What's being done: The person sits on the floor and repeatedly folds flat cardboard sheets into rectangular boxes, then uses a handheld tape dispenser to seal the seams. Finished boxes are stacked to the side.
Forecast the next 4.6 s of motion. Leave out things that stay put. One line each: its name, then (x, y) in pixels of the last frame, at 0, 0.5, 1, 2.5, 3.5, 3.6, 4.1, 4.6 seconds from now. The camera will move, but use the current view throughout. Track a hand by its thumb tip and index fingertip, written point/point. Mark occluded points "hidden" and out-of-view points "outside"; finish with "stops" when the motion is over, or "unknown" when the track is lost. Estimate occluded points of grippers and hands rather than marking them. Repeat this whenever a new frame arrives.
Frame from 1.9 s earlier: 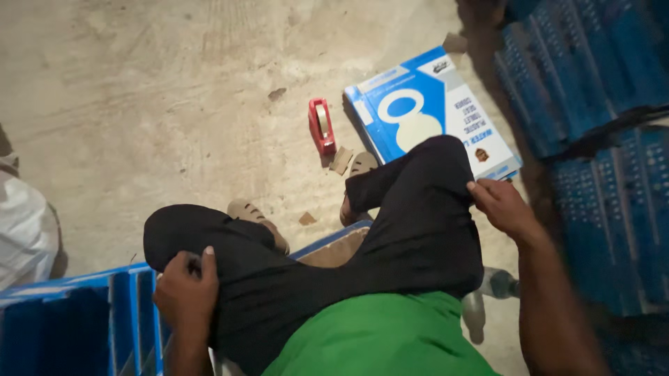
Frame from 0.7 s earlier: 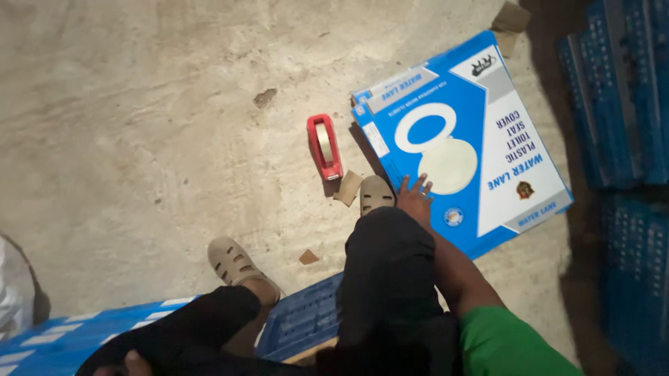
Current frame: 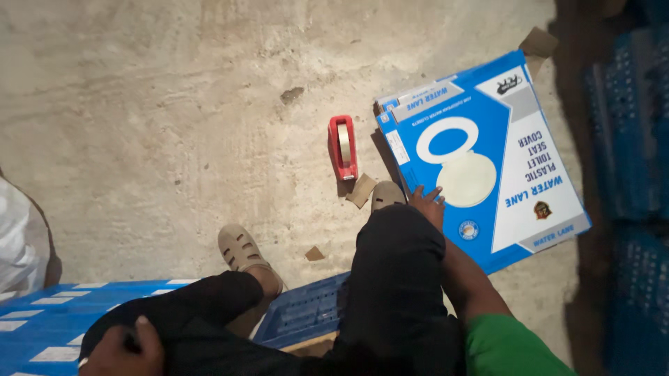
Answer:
blue and white toilet seat cover box: (483, 162) (526, 186) outside (128, 175) (164, 220) (161, 218) (149, 212) (174, 213)
left hand: (143, 320)/(132, 346) (434, 306)/(401, 275) outside (67, 228)/(50, 181) (48, 237)/outside (53, 225)/outside (58, 214)/outside (75, 215)/outside
right hand: (412, 190)/(425, 174) (511, 195)/(522, 168) outside (269, 238)/(239, 216) (228, 190)/(171, 151) (219, 193)/(166, 151) (176, 190)/(141, 154) (151, 192)/(144, 173)

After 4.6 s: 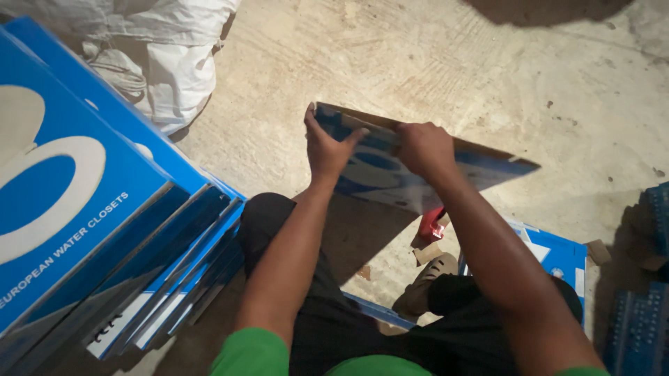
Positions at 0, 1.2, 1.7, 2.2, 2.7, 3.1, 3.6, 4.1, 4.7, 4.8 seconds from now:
blue and white toilet seat cover box: (402, 167) (426, 166) (420, 153) (423, 158) (410, 163) (417, 163) (420, 162) (417, 162) stops
left hand: (372, 128)/(310, 99) (357, 139)/(346, 113) (349, 132)/(346, 98) (352, 132)/(347, 112) (355, 130)/(338, 99) (355, 122)/(348, 114) (365, 130)/(346, 115) (367, 128)/(347, 114) (355, 139)/(325, 110) (357, 135)/(327, 98)
right hand: (401, 148)/(403, 138) (377, 146)/(368, 128) (490, 176)/(506, 145) (475, 161)/(506, 150) (472, 165)/(516, 149) (504, 162)/(503, 153) (499, 168)/(502, 173) (494, 168)/(496, 170) (483, 172)/(508, 161) (480, 163)/(519, 142)

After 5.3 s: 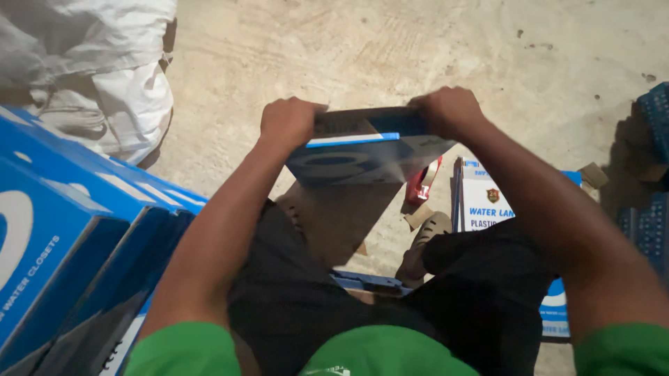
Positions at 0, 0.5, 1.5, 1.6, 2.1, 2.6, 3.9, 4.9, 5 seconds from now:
blue and white toilet seat cover box: (366, 146) (367, 148) (359, 160) (360, 156) (361, 149) (367, 153) (368, 135) stops
left hand: (321, 132)/(322, 112) (316, 136)/(338, 116) (403, 143)/(418, 101) (402, 142)/(419, 103) (403, 137)/(423, 109) (399, 138)/(414, 108) (388, 140)/(406, 107) stops
right hand: (422, 119)/(411, 112) (408, 138)/(402, 112) (445, 124)/(462, 98) (441, 125)/(461, 96) (437, 132)/(441, 110) (434, 193)/(462, 180) (429, 183)/(433, 188) (429, 208)/(432, 208) (428, 206)/(432, 209)

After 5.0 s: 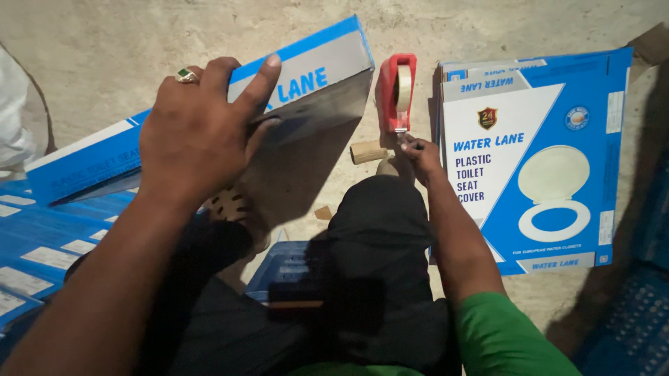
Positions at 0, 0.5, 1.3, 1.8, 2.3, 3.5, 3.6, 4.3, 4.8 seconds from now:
blue and white toilet seat cover box: (230, 131) (231, 131) (219, 147) (240, 166) (249, 160) (241, 154) (240, 151) (246, 96) (223, 73)
left hand: (267, 128)/(275, 65) (263, 130)/(270, 68) (274, 115)/(288, 63) (274, 120)/(310, 80) (278, 123)/(316, 85) (293, 129)/(316, 86) (295, 123)/(312, 75) (190, 146)/(142, 95) (162, 135)/(117, 95)
right hand: (399, 141)/(404, 144) (397, 132)/(396, 138) (419, 118)/(420, 120) (374, 88)/(375, 96) (367, 85)/(374, 101) (372, 64)/(379, 8) (359, 105)/(356, 26) (411, 118)/(422, 110) (390, 113)/(397, 120)

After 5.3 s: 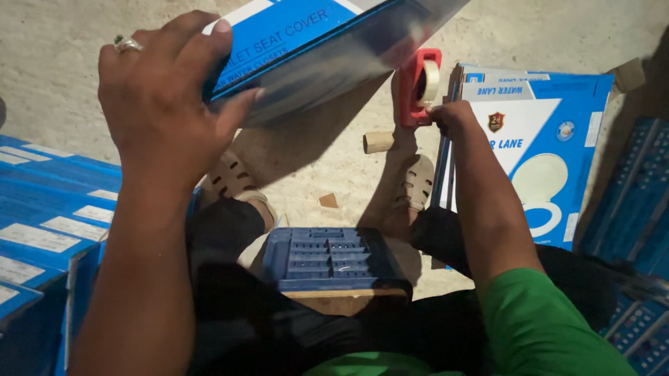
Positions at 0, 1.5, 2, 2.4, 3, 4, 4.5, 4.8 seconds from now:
blue and white toilet seat cover box: (324, 57) (345, 48) (355, 44) (371, 42) (372, 45) (372, 30) (358, 41) (344, 35)
left hand: (247, 99)/(222, 44) (268, 87)/(246, 37) (291, 93)/(261, 65) (298, 95)/(269, 68) (313, 97)/(263, 60) (317, 96)/(274, 31) (305, 70)/(275, 50) (327, 74)/(280, 25)
right hand: (422, 105)/(431, 114) (376, 119)/(376, 120) (312, 69)/(317, 76) (322, 61)/(330, 72) (370, 69)/(415, 30) (462, 186)/(468, 170) (448, 204)/(455, 181) (456, 201)/(462, 180)

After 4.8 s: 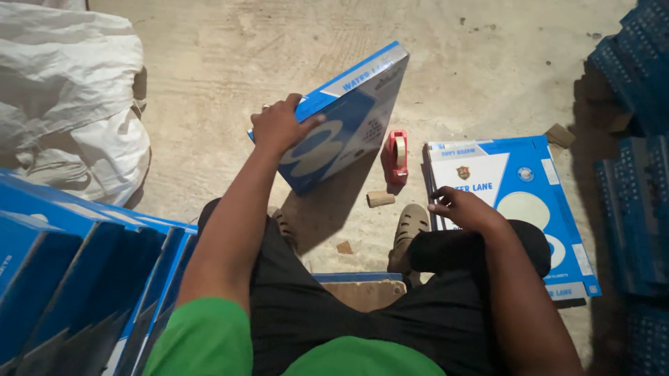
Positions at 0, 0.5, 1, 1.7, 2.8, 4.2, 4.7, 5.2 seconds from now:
blue and white toilet seat cover box: (337, 120) (344, 94) outside outside stops
blue and white toilet seat cover box: (505, 214) (505, 214) (505, 214) (505, 214) (548, 207) (307, 137) (307, 141) (298, 140)
left hand: (319, 116)/(298, 102) (334, 81)/(316, 69) outside (18, 361)/(52, 335) (246, 223)/(233, 224) (250, 114)/(219, 123) (258, 116)/(209, 128) (260, 119)/(219, 125)
right hand: (430, 208)/(434, 199) (419, 192)/(421, 182) (408, 190)/(406, 180) (452, 170)/(456, 161) (546, 273)/(552, 266) (352, 128)/(341, 95) (338, 134)/(337, 100) (327, 130)/(327, 106)

